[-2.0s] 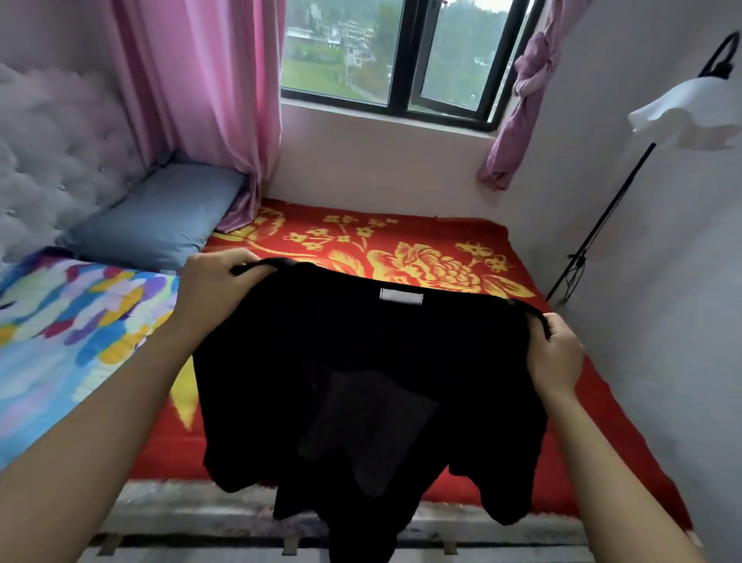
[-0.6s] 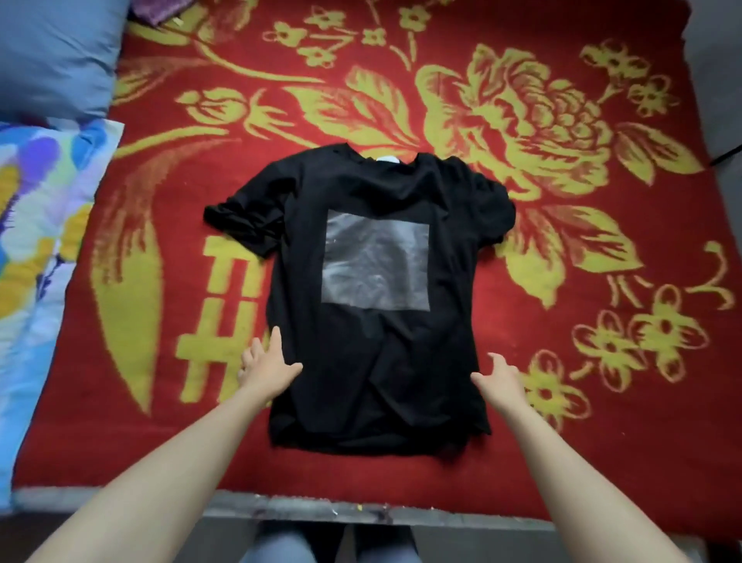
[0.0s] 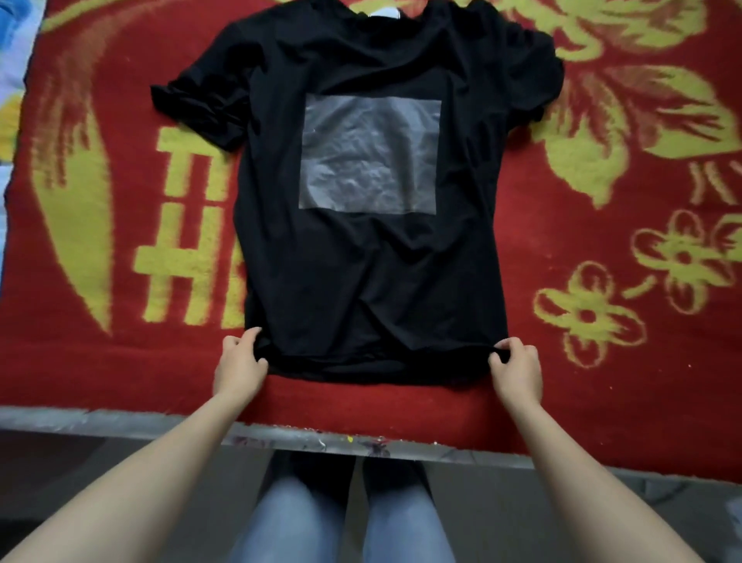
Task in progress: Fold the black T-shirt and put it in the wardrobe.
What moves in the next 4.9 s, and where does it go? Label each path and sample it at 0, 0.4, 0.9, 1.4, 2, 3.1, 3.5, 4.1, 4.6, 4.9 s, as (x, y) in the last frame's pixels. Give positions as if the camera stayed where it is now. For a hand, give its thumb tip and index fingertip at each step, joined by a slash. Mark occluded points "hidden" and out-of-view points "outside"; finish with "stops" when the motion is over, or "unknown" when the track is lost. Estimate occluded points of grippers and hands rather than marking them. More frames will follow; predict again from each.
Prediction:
black T-shirt with gray square print: (369, 192) (372, 200) (367, 209) (364, 208) (362, 228) (358, 262) (358, 262) (363, 213) (371, 194) (372, 196)
left hand: (258, 357)/(253, 328) (211, 354)/(215, 341) (194, 383)/(185, 359) (258, 363)/(256, 353) (167, 417)/(181, 402) (262, 318)/(251, 316) (294, 253)/(293, 232) (376, 189)/(381, 143) stops
right hand: (494, 354)/(496, 347) (545, 383)/(546, 366) (548, 404)/(528, 367) (529, 393)/(517, 377) (543, 436)/(537, 436) (456, 345)/(470, 346) (511, 248)/(526, 241) (522, 149)/(554, 140) (579, 139)/(597, 141) (581, 162)/(598, 127)

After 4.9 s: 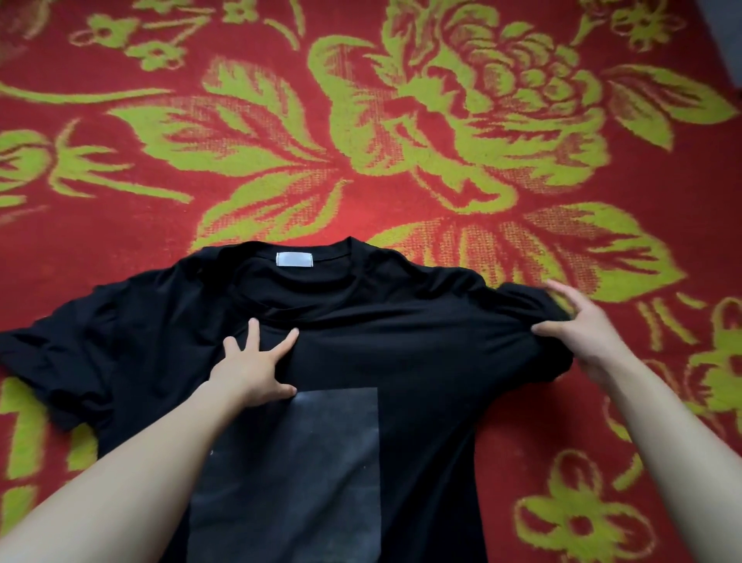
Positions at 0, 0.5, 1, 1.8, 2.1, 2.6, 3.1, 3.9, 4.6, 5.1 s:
black T-shirt with gray square print: (290, 416) (292, 407) (300, 401) (333, 409) (338, 402) (348, 397) (332, 401) (299, 425) (287, 439) (296, 431)
left hand: (296, 386)/(296, 323) (265, 325)/(270, 300) (194, 268)/(192, 249) (31, 354)/outside (74, 349)/(70, 350) outside outside (230, 454)/(202, 397) (234, 449)/(223, 395) (234, 446)/(224, 397)
right hand: (528, 328)/(535, 282) (406, 285)/(413, 254) (403, 248)/(405, 249) (397, 259)/(414, 229) (226, 383)/(235, 326) (227, 400)/(243, 331) (224, 400)/(244, 332) (522, 358)/(563, 370) (462, 325)/(474, 326) (404, 449)/(398, 388)

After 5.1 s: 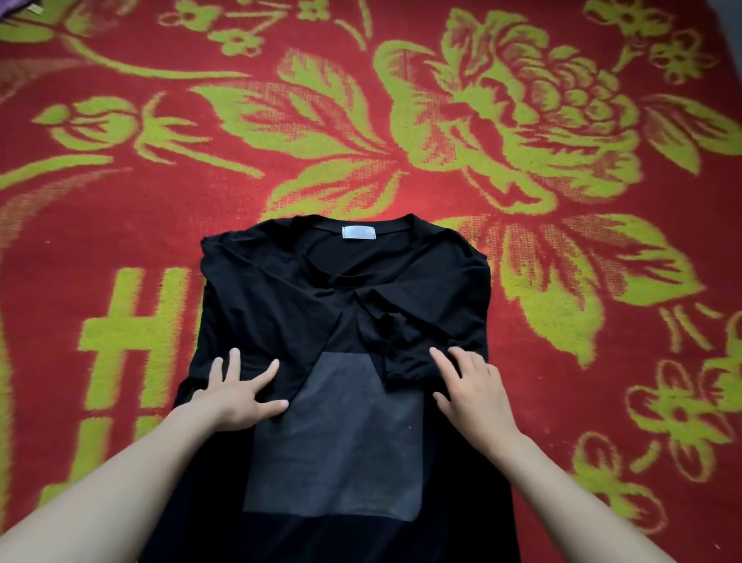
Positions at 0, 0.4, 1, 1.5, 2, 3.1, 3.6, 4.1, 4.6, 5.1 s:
black T-shirt with gray square print: (342, 395) (343, 393) (350, 387) (343, 390) (345, 386) (349, 351) (342, 356) (337, 454) (334, 468) (335, 454)
left hand: (288, 401)/(277, 358) (323, 343)/(315, 346) (394, 409)/(387, 417) (371, 409)/(370, 423) (369, 311)/(355, 287) (252, 232)/(252, 230) (221, 211)/(222, 213) (190, 378)/(187, 381) (219, 366)/(231, 326) (195, 333)/(190, 325)
right hand: (444, 418)/(443, 362) (445, 390)/(436, 390) (444, 335)/(441, 305) (417, 343)/(427, 304) (479, 371)/(490, 341) (438, 233)/(439, 228) (475, 233)/(476, 230) (477, 397)/(482, 398) (468, 360)/(461, 338) (469, 337)/(479, 339)

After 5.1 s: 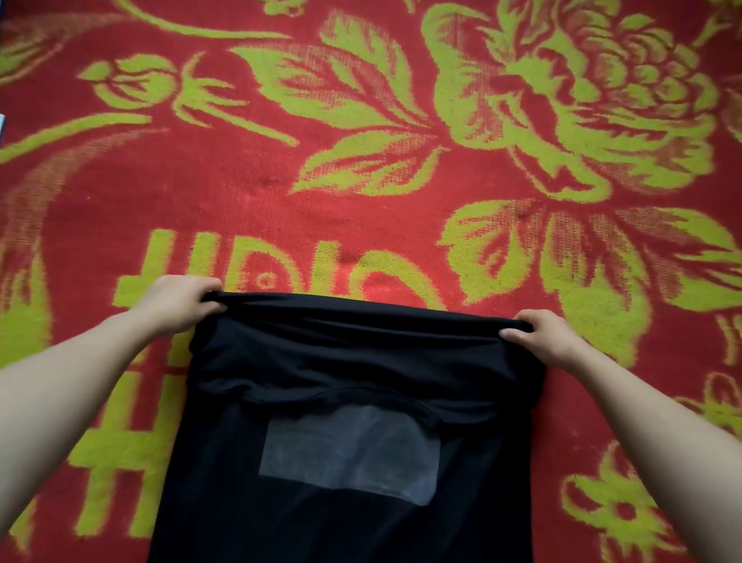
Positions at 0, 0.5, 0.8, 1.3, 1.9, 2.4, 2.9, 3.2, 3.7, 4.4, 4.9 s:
black T-shirt with gray square print: (351, 432) (355, 443) (347, 509) (342, 560) outside outside outside outside outside outside outside
left hand: (222, 300)/(218, 292) (209, 325)/(214, 317) (175, 425)/(150, 402) (118, 534)/(148, 497) (201, 437)/(213, 419) outside outside outside outside outside outside
right hand: (499, 329)/(509, 331) (516, 346)/(513, 332) (554, 428)/(553, 412) outside/(519, 551) (510, 463)/(520, 451) outside outside outside outside outside outside

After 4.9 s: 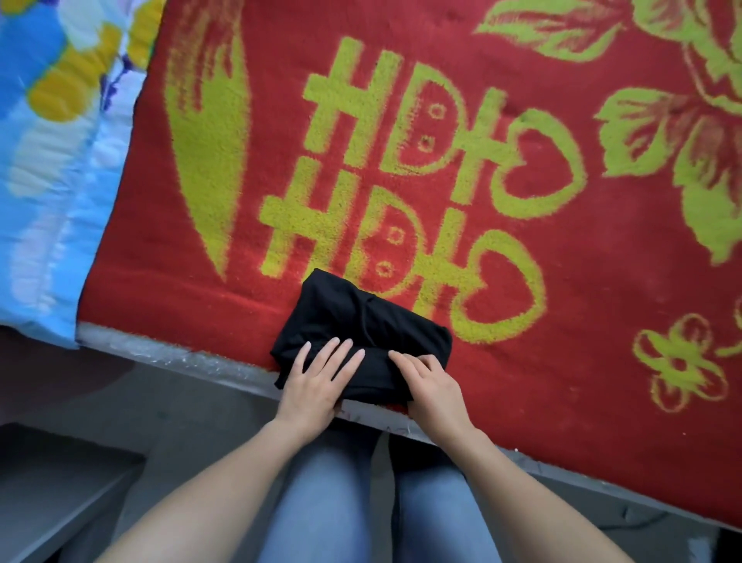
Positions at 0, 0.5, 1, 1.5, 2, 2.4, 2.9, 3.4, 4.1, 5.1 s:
black T-shirt with gray square print: (363, 340) (387, 337) (291, 502) outside outside outside outside outside outside hidden
left hand: (327, 429)/(357, 359) (340, 377)/(371, 348) (249, 521)/(274, 447) outside outside outside outside outside outside outside
right hand: (420, 415)/(395, 368) (450, 376)/(416, 332) (420, 524)/(349, 467) outside outside outside outside outside outside outside

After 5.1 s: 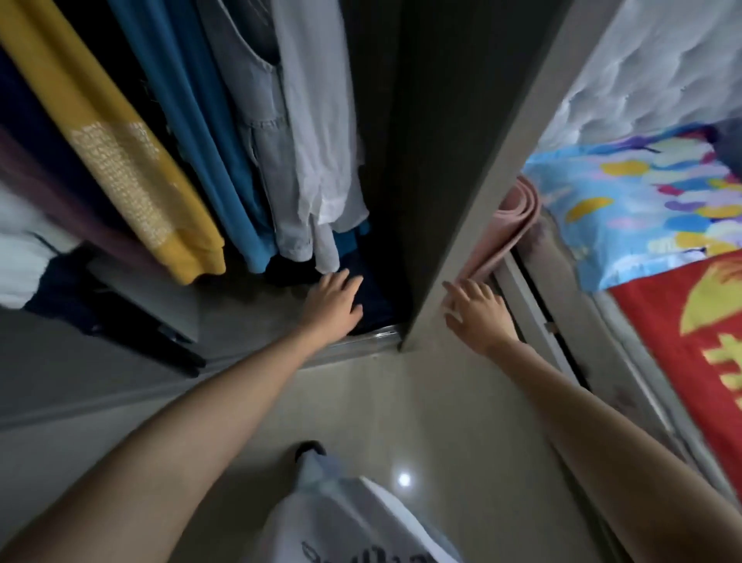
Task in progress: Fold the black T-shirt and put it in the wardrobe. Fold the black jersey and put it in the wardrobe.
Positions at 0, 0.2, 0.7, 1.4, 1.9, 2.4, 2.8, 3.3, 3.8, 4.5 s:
left hand: (360, 300)/(357, 269) (425, 322)/(423, 287) outside outside unknown
right hand: (446, 312)/(446, 275) (533, 357)/(539, 309) outside unknown

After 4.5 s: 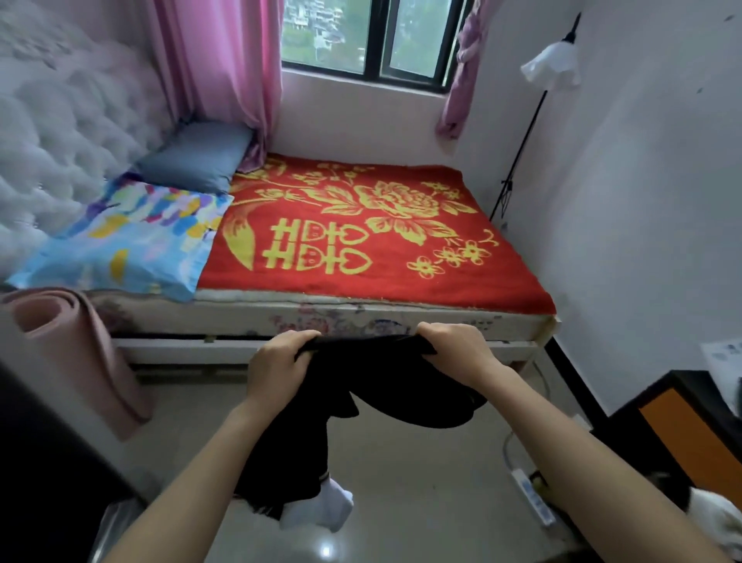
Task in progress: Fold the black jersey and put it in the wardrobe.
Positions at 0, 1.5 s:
black jersey with white and red trim: (330, 400) (336, 209)
left hand: (306, 348)/(316, 329) (334, 158)/(336, 154)
right hand: (418, 342)/(424, 337) (397, 170)/(399, 172)

